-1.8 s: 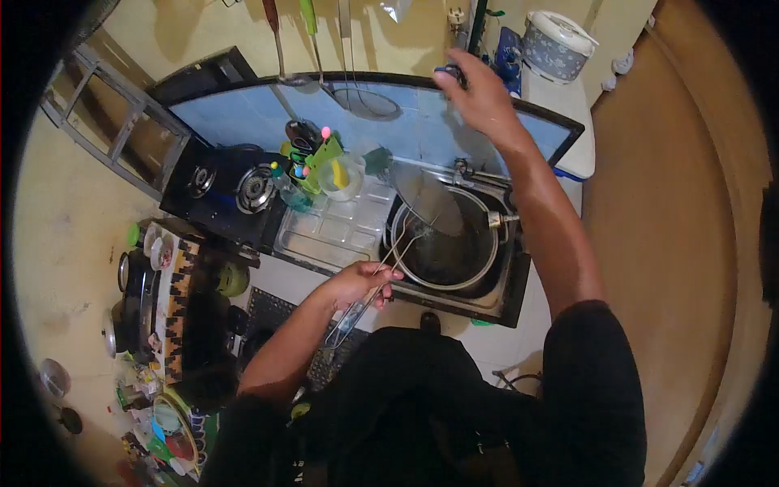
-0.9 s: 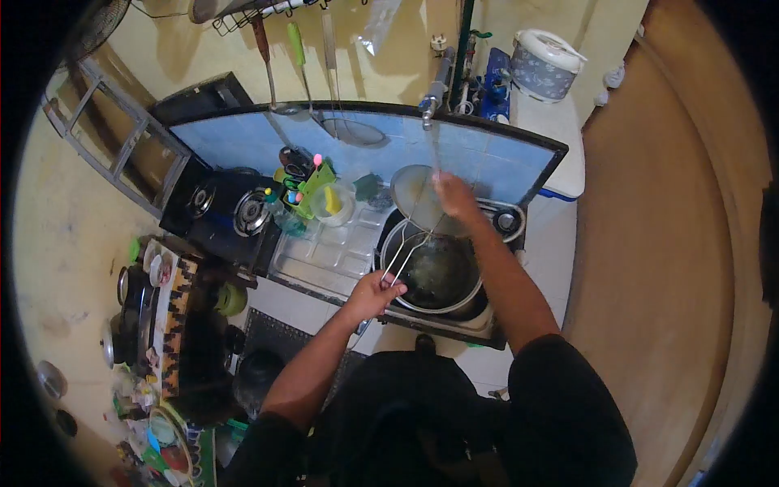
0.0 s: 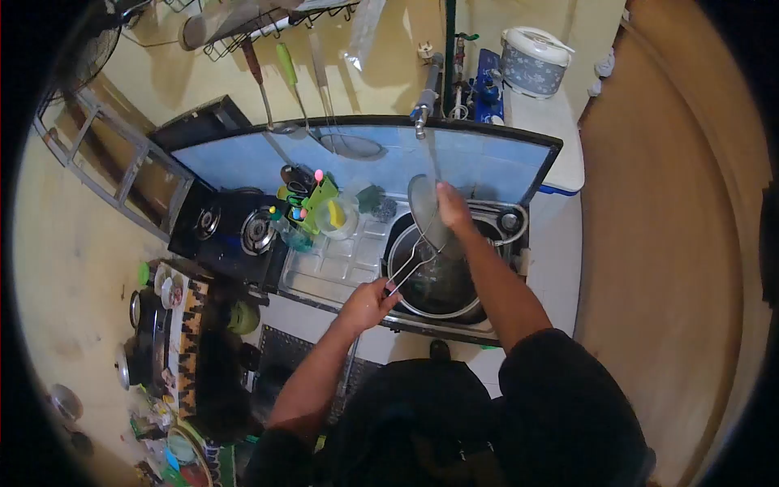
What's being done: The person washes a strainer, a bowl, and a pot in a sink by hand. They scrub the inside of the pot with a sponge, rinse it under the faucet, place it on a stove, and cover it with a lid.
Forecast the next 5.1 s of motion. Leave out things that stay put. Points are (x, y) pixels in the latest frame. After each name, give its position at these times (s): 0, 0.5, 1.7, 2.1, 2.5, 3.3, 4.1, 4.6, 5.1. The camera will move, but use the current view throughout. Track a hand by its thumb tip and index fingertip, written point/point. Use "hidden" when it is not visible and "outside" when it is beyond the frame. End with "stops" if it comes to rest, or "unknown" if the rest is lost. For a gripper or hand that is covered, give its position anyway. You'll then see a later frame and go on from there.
large wire mesh strainer: (427, 215) (417, 203) (441, 213) (419, 207) (427, 228) (424, 200) (435, 218) (436, 224) (426, 216)
left hand: (397, 295)/(389, 290) (400, 285)/(391, 287) (406, 283)/(400, 291) (397, 286)/(392, 297) (394, 304)/(390, 315) (394, 275)/(394, 290) (405, 291)/(407, 308) (403, 293)/(405, 311) (402, 289)/(398, 304)
right hand: (432, 185)/(436, 182) (431, 208)/(440, 198) (445, 190)/(442, 177) (442, 192)/(446, 183) (420, 189)/(421, 187) (468, 184)/(462, 187) (493, 210)/(461, 187) (490, 212)/(461, 195) (463, 201)/(451, 206)

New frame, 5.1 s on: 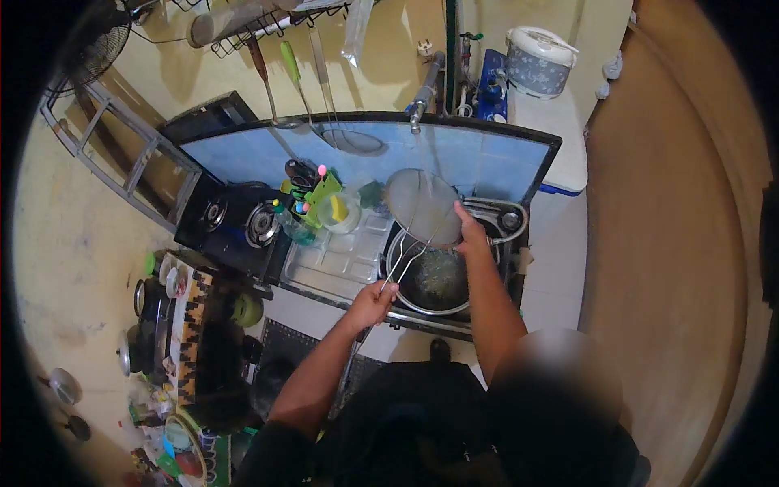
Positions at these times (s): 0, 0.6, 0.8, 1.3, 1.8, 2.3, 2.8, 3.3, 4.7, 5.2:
large wire mesh strainer: (424, 211) (417, 207) (417, 210) (425, 203) (421, 202) (439, 186) (419, 219) (389, 250) (313, 219) (373, 187)
yellow and green sponge: (338, 208) (338, 208) (338, 208) (338, 208) (338, 208) (338, 208) (338, 208) (338, 208) (309, 221) (372, 217)
left hand: (396, 282)/(392, 296) (382, 287)/(371, 284) (383, 300)/(376, 294) (396, 301)/(396, 289) (394, 295)/(395, 284) (405, 286)/(407, 276) (380, 311)/(381, 300) (338, 336)/(333, 315) (310, 319)/(315, 305) (350, 313)/(354, 293)
right hand: (461, 197)/(450, 203) (429, 186)/(430, 186) (439, 209)/(442, 204) (390, 243)/(394, 218) (422, 253)/(414, 230) (417, 222)/(420, 195) (432, 208)/(431, 188) (403, 110)/(402, 100) (320, 222)/(306, 210) (384, 212)/(375, 195)

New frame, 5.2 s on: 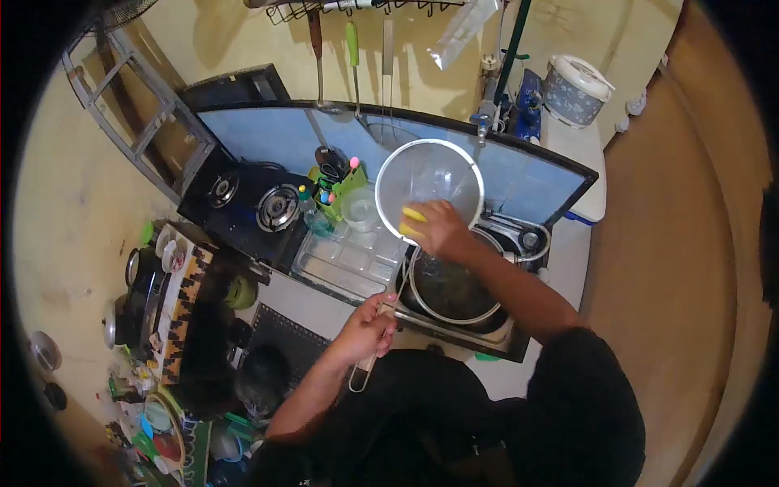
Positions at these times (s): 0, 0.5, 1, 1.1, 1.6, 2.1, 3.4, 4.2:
large wire mesh strainer: (430, 192) (434, 217) (465, 225) (455, 217) (433, 214) (437, 234) (411, 247) (464, 227)
yellow and green sponge: (413, 220) (447, 217) (425, 216) (405, 245) (455, 242) (418, 237) (360, 206) (360, 206)
left hand: (390, 318)/(395, 297) (394, 328)/(398, 308) (410, 334)/(415, 315) (409, 333)/(415, 314) (384, 326)/(386, 305) (371, 323)/(370, 297) (361, 336)/(352, 318) (405, 310)/(398, 301)
right hand: (426, 218)/(420, 199) (452, 223)/(442, 205) (431, 235)/(424, 219) (426, 250)/(417, 235) (464, 241)/(459, 232) (429, 240)/(420, 235) (464, 112)/(476, 104) (455, 185)/(458, 183)

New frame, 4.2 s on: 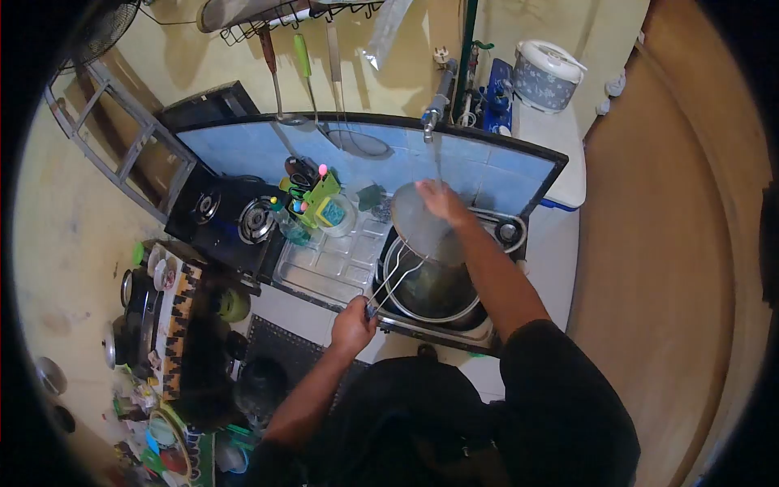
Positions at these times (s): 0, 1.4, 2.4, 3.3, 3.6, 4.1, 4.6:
large wire mesh strainer: (427, 225) (406, 211) (420, 220) (430, 237) (435, 227) (407, 221) (432, 227)
left hand: (374, 313)/(366, 304) (400, 316)/(393, 307) (382, 325)/(376, 320) (395, 341)/(394, 333) (403, 338)/(405, 328) (389, 332)/(388, 320) (398, 339)/(399, 329)
right hand: (417, 183)/(422, 181) (425, 222)/(425, 217) (446, 218)/(447, 211) (418, 243)/(421, 212) (394, 247)/(389, 219) (408, 235)/(414, 208) (394, 224)/(399, 193)

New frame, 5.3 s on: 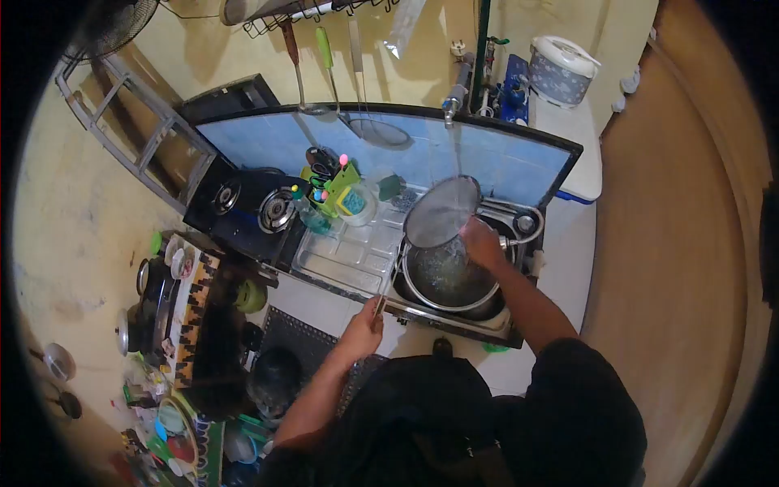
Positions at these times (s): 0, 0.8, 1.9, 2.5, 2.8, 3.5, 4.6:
large wire mesh strainer: (441, 213) (439, 215) (454, 221) (434, 199) (447, 219) (430, 203) (429, 279)
left hand: (381, 317)/(383, 298) (381, 318)/(381, 286) (386, 311)/(390, 280) (395, 303)/(402, 300) (407, 317)/(417, 309) (405, 310)/(414, 298) (261, 238)/(262, 228)
right hand: (464, 228)/(467, 214) (411, 200)/(412, 188) (416, 201)/(422, 198) (434, 219)/(442, 197) (432, 228)/(434, 201) (436, 235)/(435, 211) (328, 242)/(322, 213)

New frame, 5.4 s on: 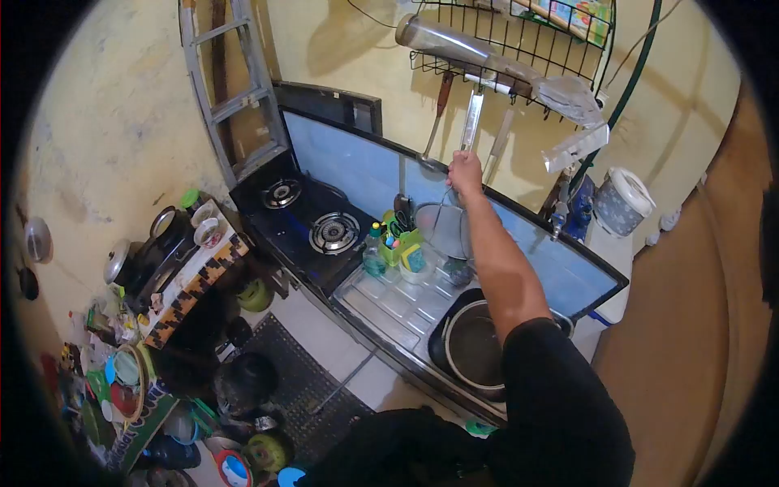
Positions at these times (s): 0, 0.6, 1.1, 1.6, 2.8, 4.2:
large wire mesh strainer: (444, 230) (447, 215) stops
large steel pot: (483, 345) (483, 345) (487, 345) (486, 342) (458, 329) (414, 320)
left hand: (309, 469)/(302, 464) (355, 387)/(352, 382) (453, 323)/(447, 316) (469, 318)/(468, 305) (551, 362)/(550, 346) (361, 312)/(350, 300)
right hand: (455, 148)/(452, 156) (473, 232)/(478, 220) (515, 371)/(522, 368) (530, 354)/(529, 358) (467, 341)/(470, 344) (476, 293)/(479, 291)

